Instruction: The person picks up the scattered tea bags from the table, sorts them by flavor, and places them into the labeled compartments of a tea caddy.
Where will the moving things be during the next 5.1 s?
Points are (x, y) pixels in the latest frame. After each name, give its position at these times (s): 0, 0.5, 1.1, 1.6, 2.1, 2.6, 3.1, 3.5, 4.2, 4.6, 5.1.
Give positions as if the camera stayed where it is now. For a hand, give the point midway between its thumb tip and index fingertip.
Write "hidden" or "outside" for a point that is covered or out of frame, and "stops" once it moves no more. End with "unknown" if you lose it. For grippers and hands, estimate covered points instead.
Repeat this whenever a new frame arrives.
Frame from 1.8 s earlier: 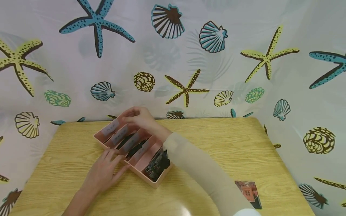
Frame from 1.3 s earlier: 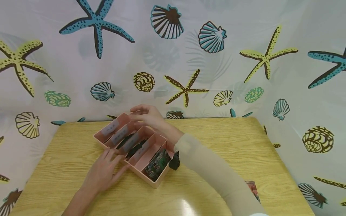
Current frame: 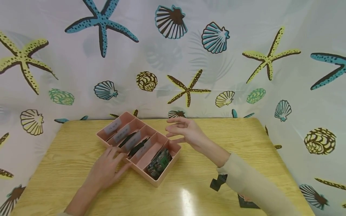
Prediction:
black tea bag with orange label: (247, 200) (247, 200) (247, 200) (247, 200) (247, 200) (247, 200) (247, 200) (247, 200) (249, 194) (248, 196) (244, 193)
right hand: (159, 123) (178, 133) (196, 144) (211, 157) (227, 166) (237, 170) (238, 175) (236, 177) (236, 179) (234, 178) (231, 176)

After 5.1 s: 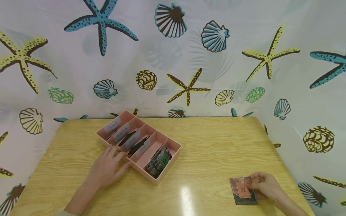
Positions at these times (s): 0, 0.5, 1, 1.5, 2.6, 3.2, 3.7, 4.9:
black tea bag with orange label: (243, 191) (238, 189) (229, 184) (218, 179) (198, 158) (182, 146) (169, 142) (151, 141)
right hand: (231, 175) (226, 173) (219, 168) (209, 164) (194, 149) (180, 139) (169, 134) (152, 131)

